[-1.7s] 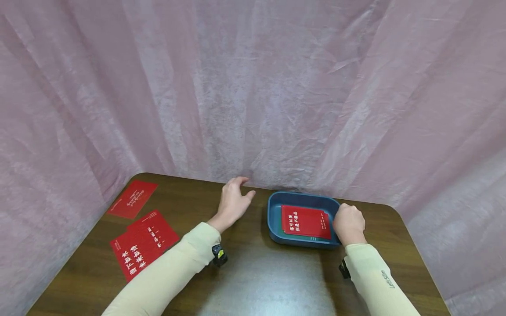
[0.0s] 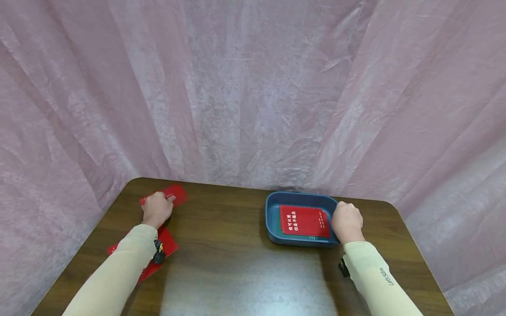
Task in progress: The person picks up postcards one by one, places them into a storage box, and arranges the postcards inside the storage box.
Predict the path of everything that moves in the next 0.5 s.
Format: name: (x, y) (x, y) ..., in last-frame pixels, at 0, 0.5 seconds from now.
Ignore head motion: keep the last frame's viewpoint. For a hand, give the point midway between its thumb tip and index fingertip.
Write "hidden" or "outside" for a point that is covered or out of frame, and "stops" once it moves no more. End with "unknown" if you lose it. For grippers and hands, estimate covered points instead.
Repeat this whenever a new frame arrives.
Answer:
left hand: (170, 200) (158, 201)

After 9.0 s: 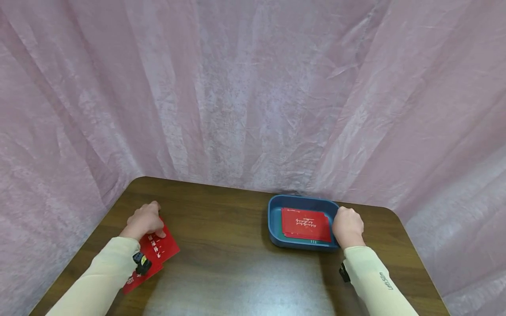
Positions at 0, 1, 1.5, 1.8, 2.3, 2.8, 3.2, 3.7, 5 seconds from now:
red postcard with bold white characters and small marks: (158, 245) (194, 227) (208, 213) (213, 213) (217, 219) (218, 223) (221, 224) (219, 220) (235, 207)
left hand: (162, 221) (193, 213) (198, 199) (201, 199) (206, 200) (223, 215) (227, 218) (227, 217) (239, 189)

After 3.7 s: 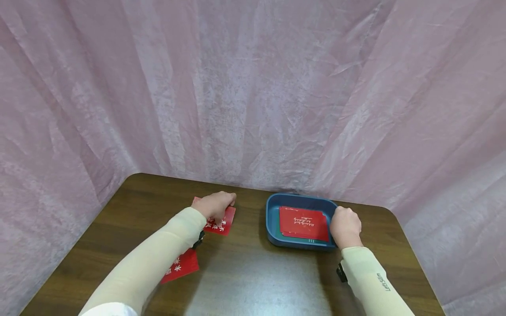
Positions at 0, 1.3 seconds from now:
red postcard with bold white characters and small marks: (217, 219) (233, 207)
left hand: (225, 216) (237, 188)

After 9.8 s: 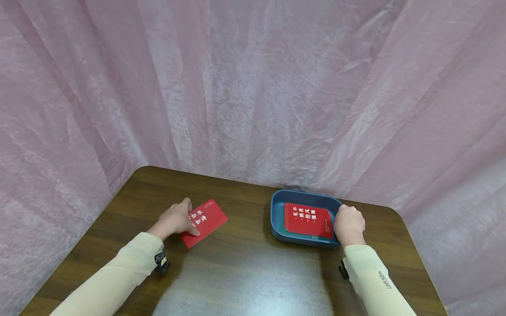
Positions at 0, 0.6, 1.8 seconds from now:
red postcard reading 当下如水 未来如诗: (202, 222) (208, 217) (224, 201)
left hand: (194, 221) (201, 214) (213, 190)

